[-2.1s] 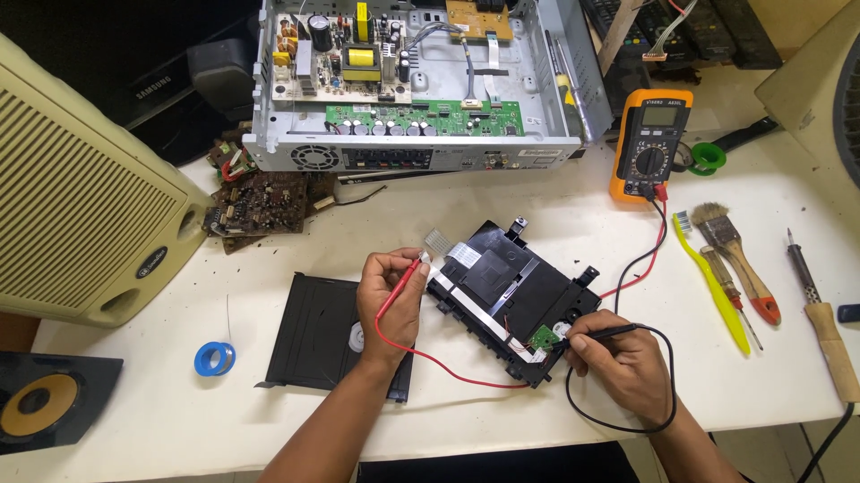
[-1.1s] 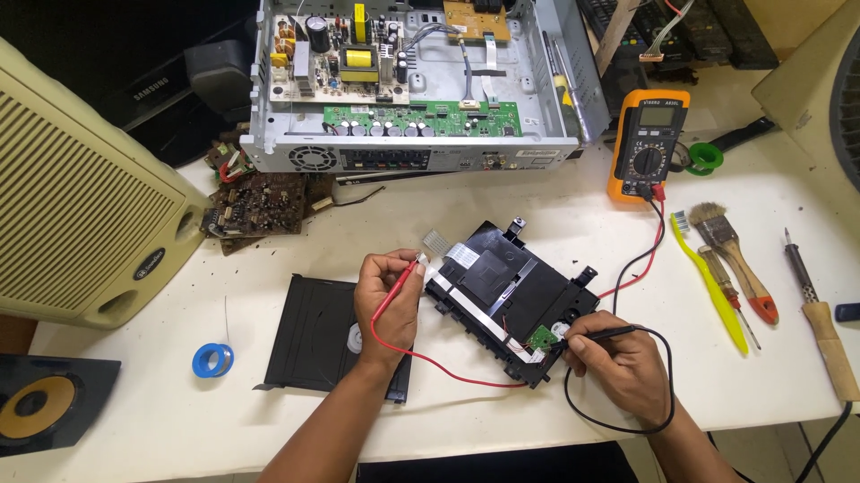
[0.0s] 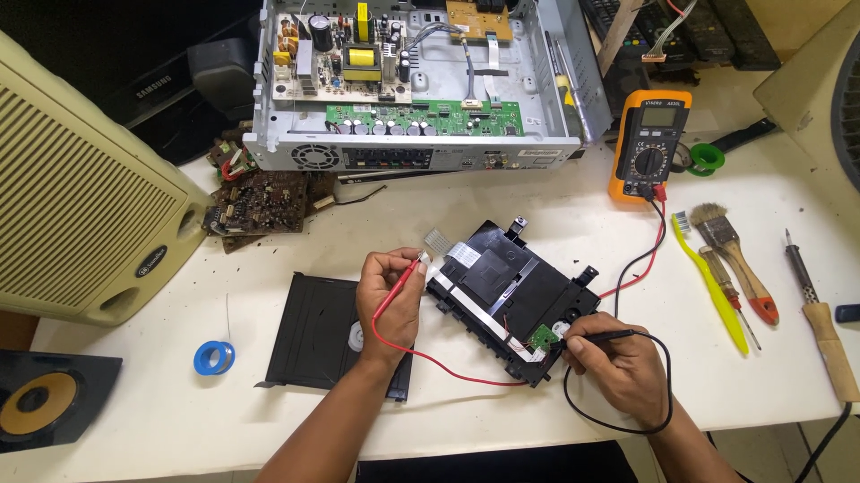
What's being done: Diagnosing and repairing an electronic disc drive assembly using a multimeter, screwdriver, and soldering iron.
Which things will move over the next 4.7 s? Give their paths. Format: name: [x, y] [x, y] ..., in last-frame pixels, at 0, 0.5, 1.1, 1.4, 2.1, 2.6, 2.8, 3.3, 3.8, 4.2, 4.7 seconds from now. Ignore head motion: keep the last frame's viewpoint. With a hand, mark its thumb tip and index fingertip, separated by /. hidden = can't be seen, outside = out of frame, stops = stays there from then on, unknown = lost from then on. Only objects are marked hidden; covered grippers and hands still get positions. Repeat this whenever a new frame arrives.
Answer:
black multimeter probe: [599, 337] [599, 338] [613, 316] [473, 254] [450, 247] [449, 246] [448, 247] [449, 249] [483, 236] [597, 306] [597, 326]
right hand: [572, 340]/[565, 346] [572, 339]/[564, 347] [571, 308]/[552, 294] [454, 252]/[441, 244] [435, 255]/[422, 241] [437, 256]/[422, 241] [436, 256]/[421, 241] [437, 257]/[422, 242] [467, 234]/[446, 218] [574, 314]/[559, 306] [564, 333]/[567, 340]

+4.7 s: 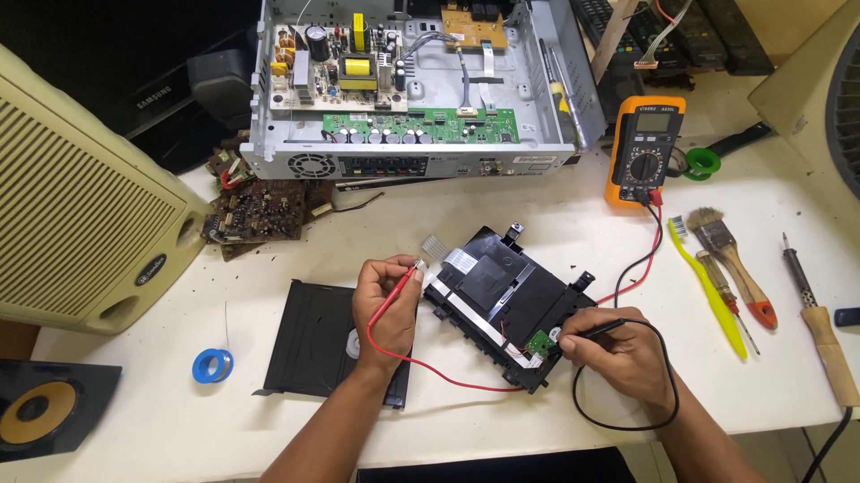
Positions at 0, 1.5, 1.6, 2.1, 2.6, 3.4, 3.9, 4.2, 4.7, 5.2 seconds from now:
black multimeter probe: [594, 331] [590, 333] [590, 333] [558, 310] [449, 247] [446, 251] [446, 251] [445, 250] [445, 252] [463, 249]
right hand: [561, 339]/[564, 346] [557, 339]/[562, 346] [557, 339]/[562, 347] [520, 302]/[507, 295] [430, 266]/[425, 252] [429, 265]/[423, 254] [429, 264]/[425, 253] [429, 264]/[423, 253] [428, 263]/[423, 253] [448, 245]/[432, 237]

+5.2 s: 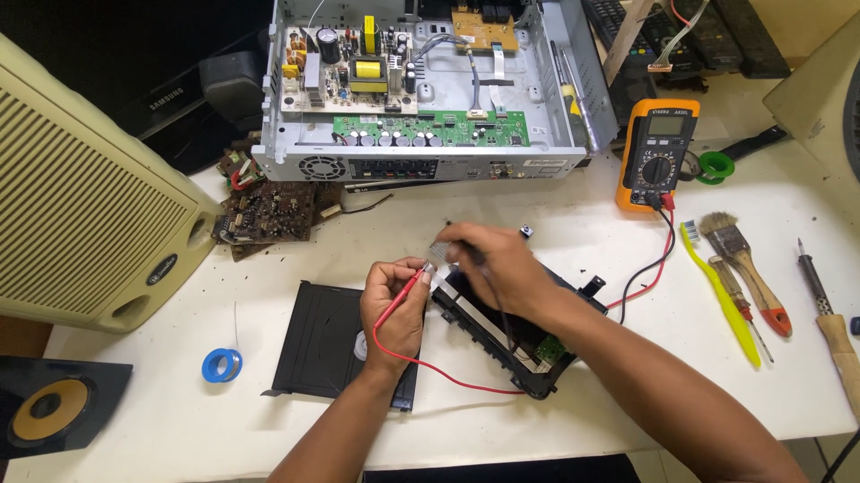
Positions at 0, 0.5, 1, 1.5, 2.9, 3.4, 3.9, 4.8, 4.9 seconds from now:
black multimeter probe: [472, 251] [606, 317] [605, 330] [601, 333] [597, 340] [591, 307] [456, 249] [450, 258] [449, 258]
right hand: [457, 247]/[441, 239] [571, 329]/[563, 332] [572, 342]/[569, 346] [567, 342]/[562, 345] [566, 341]/[559, 346] [548, 301]/[531, 297] [436, 266]/[432, 254] [433, 267]/[429, 267] [433, 267]/[430, 267]

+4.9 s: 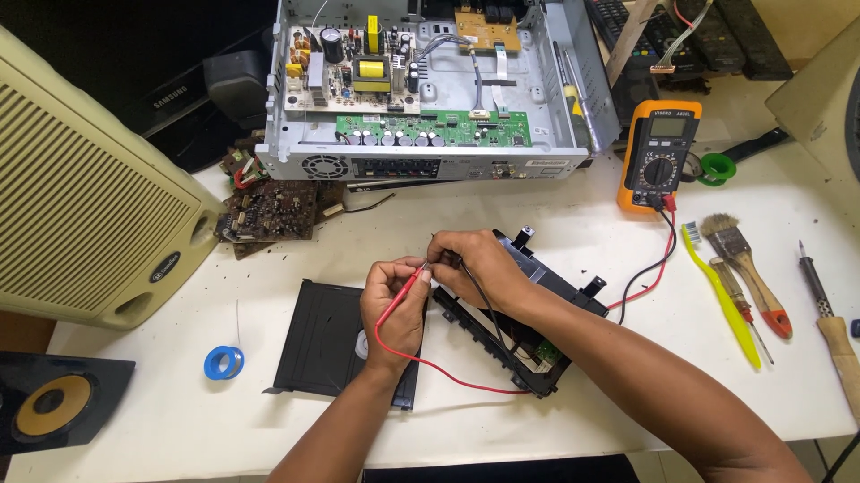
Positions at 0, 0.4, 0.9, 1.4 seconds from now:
black multimeter probe: [451, 258] [451, 260] [530, 276] [612, 329]
right hand: [435, 266]/[432, 266] [436, 265]/[431, 266] [511, 270]/[474, 256] [582, 339]/[571, 340]

